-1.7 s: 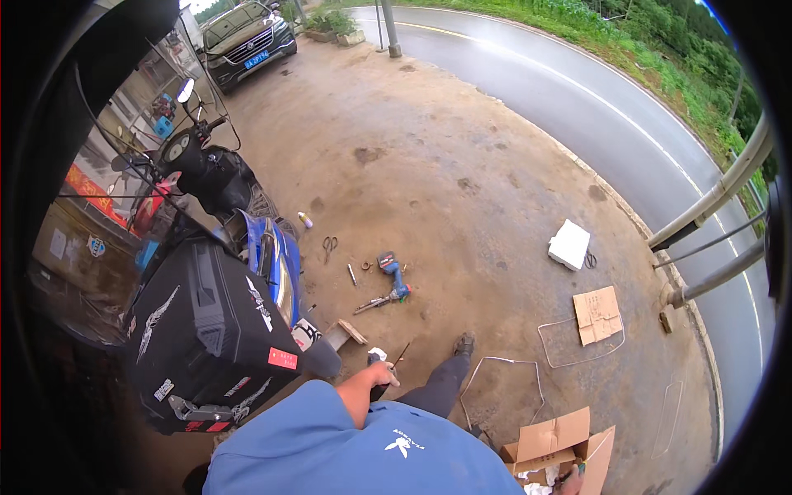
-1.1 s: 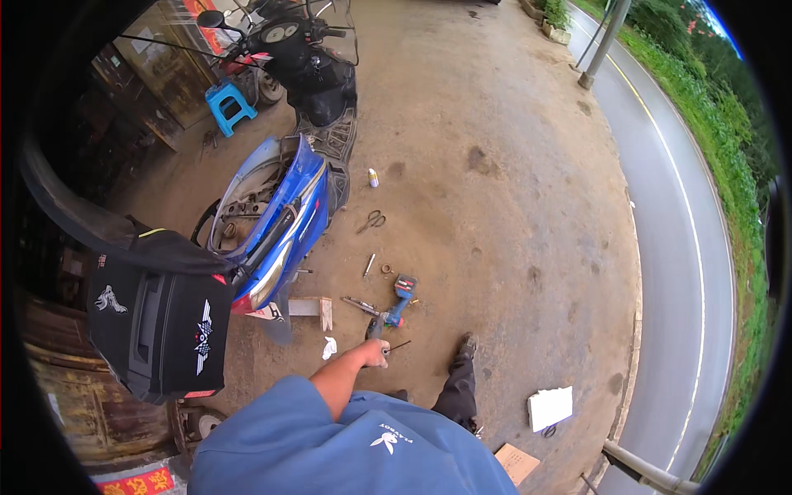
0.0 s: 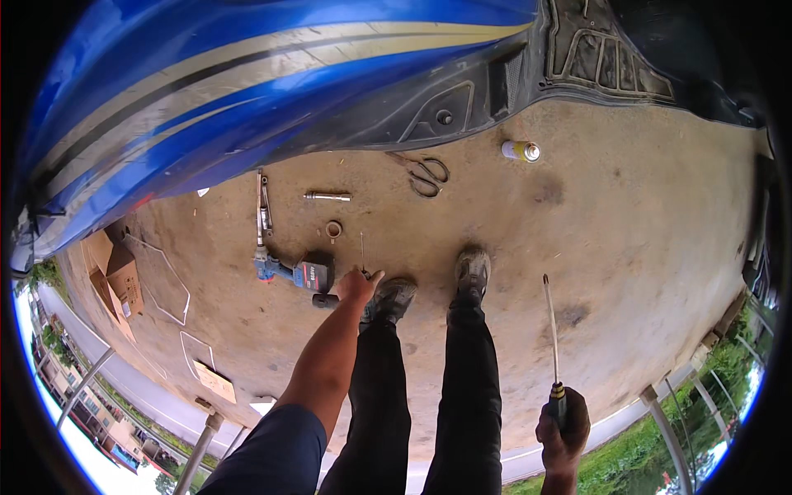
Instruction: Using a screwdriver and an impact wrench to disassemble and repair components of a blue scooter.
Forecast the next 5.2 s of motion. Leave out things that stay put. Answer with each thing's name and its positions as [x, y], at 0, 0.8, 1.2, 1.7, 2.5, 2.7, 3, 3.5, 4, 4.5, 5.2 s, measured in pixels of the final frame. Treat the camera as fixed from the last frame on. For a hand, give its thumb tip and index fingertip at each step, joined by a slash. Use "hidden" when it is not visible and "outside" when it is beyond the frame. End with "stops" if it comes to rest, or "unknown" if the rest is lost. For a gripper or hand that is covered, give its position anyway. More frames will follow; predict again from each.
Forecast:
long screwdriver with green and yellow handle: [556, 365] hidden outside outside outside outside outside outside outside outside outside
small teal cordless drill with long bit: [349, 287] [307, 292] hidden hidden hidden hidden hidden hidden hidden hidden hidden
left hand: [383, 274]/[360, 273] [348, 274]/[354, 277] [515, 345]/[488, 299] [232, 14]/[241, 17] [298, 50]/[313, 58] [296, 54]/[313, 56] [297, 57]/[314, 58] [314, 41]/[321, 55] [309, 38]/[320, 43] [311, 50]/[316, 58] [296, 40]/[299, 51]

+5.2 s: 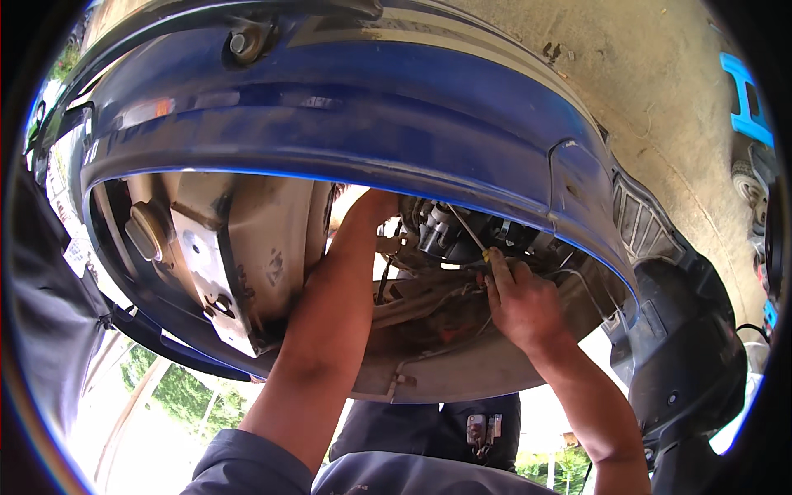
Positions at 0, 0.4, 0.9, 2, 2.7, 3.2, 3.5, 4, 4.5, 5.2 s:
left hand: [422, 195]/[419, 177] [429, 192]/[424, 171] [423, 182]/[412, 165] [418, 177]/[419, 170] [418, 182]/[420, 177] [414, 184]/[418, 182] [414, 184]/[417, 183] [416, 184]/[420, 186] [434, 200]/[429, 195] [431, 193]/[427, 194]
right hand: [493, 280]/[496, 253] [501, 269]/[502, 257] [492, 278]/[498, 251] [488, 273]/[488, 270] [488, 276]/[499, 259] [493, 268]/[501, 251] [498, 264]/[504, 249] [491, 285]/[501, 257] [497, 270]/[509, 248] [496, 278]/[501, 257]

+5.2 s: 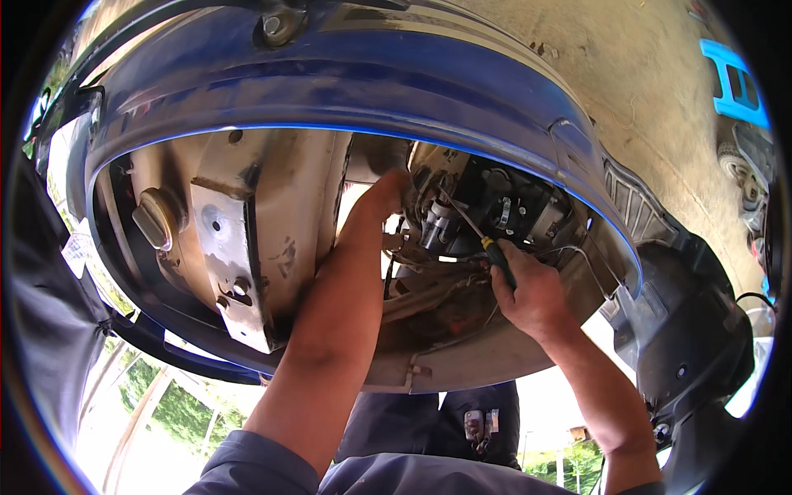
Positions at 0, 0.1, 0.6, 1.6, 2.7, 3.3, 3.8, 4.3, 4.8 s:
long screwdriver with green and yellow handle: [479, 233] [470, 231] [478, 232] [482, 229] [539, 243] [545, 241] [572, 272] [572, 276] [573, 279]
left hand: [424, 191]/[421, 193] [421, 189]/[420, 193] [427, 197]/[424, 193] [411, 186]/[411, 183] [405, 183]/[407, 179] [379, 177]/[384, 173] [423, 191]/[429, 199] [426, 201]/[414, 175] [433, 187]/[413, 178]
right hand: [497, 263]/[499, 244] [496, 261]/[493, 256] [492, 270]/[497, 241] [499, 253]/[506, 235] [549, 280]/[556, 257] [555, 276]/[560, 254] [575, 309]/[589, 281] stops

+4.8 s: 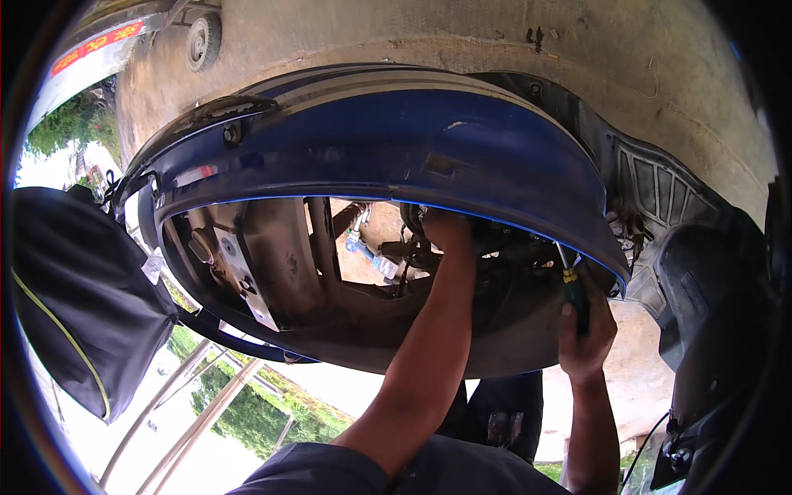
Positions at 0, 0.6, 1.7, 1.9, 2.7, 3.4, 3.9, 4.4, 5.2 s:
long screwdriver with green and yellow handle: [570, 277] [575, 276] [574, 249] [572, 251] [562, 251] [568, 253] [570, 259] [571, 259] [540, 262]
left hand: [455, 194]/[438, 189] [467, 202]/[458, 192] [471, 191]/[461, 186] [489, 200]/[467, 187] [471, 202]/[458, 194] [455, 193]/[454, 192] [474, 197]/[463, 197] [474, 198]/[460, 195] [471, 192]/[461, 189]
right hand: [573, 306]/[589, 274] [575, 305]/[591, 273] [585, 297]/[592, 268] [581, 297]/[594, 269] [577, 300]/[590, 269] [577, 301]/[590, 269] [574, 301]/[588, 268] [577, 302]/[589, 269] [566, 306]/[572, 274]

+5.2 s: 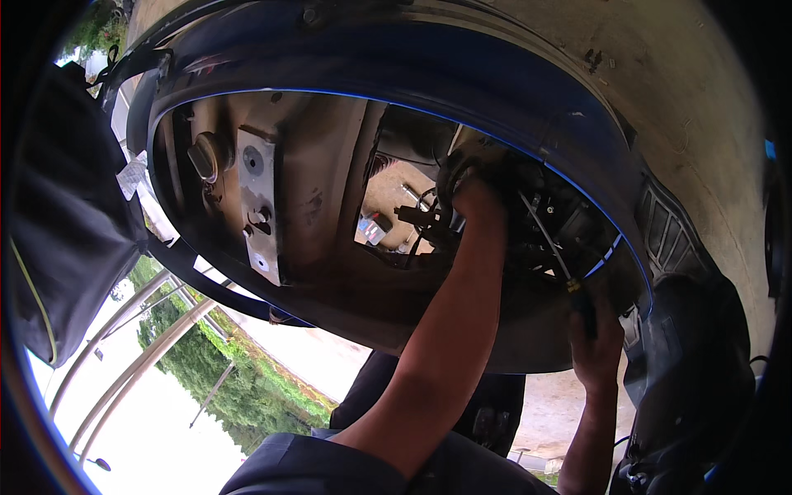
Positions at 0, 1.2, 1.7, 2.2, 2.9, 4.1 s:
long screwdriver with green and yellow handle: [564, 269] [575, 264] [542, 239] [533, 207] [522, 201] [545, 224]
left hand: [495, 179]/[485, 174] [506, 180]/[515, 173] [477, 168]/[481, 162] [484, 172]/[482, 168] [498, 186]/[485, 175] [497, 172]/[494, 164]
right hand: [580, 316]/[592, 288] [591, 312]/[601, 287] [564, 284]/[569, 253] [561, 245]/[558, 213] [554, 237]/[543, 203] [568, 263]/[564, 230]

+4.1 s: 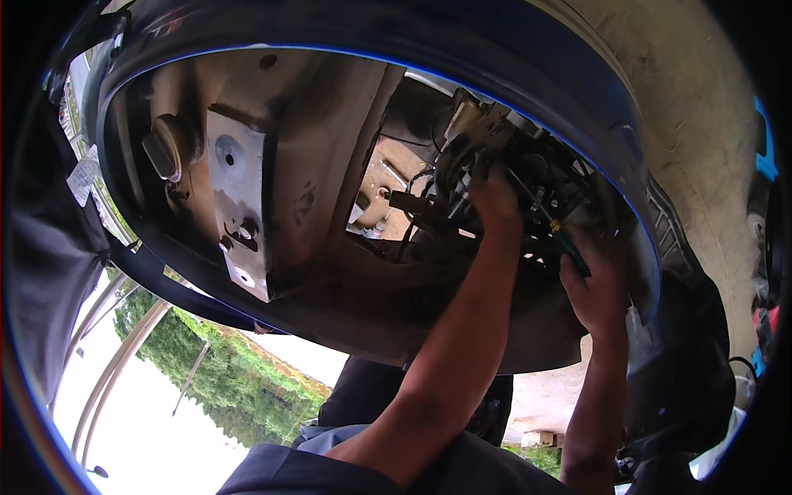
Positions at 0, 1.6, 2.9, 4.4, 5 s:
long screwdriver with green and yellow handle: [548, 218] [546, 244] [546, 243] [554, 240] [586, 324]
left hand: [493, 155]/[488, 145] [481, 142]/[465, 123] [476, 152]/[473, 147] [479, 143]/[471, 152] [560, 230]/[566, 238]
right hand: [570, 260]/[568, 226] [560, 288]/[567, 256] [561, 289]/[567, 257] [566, 281]/[569, 252] [557, 378]/[579, 344]

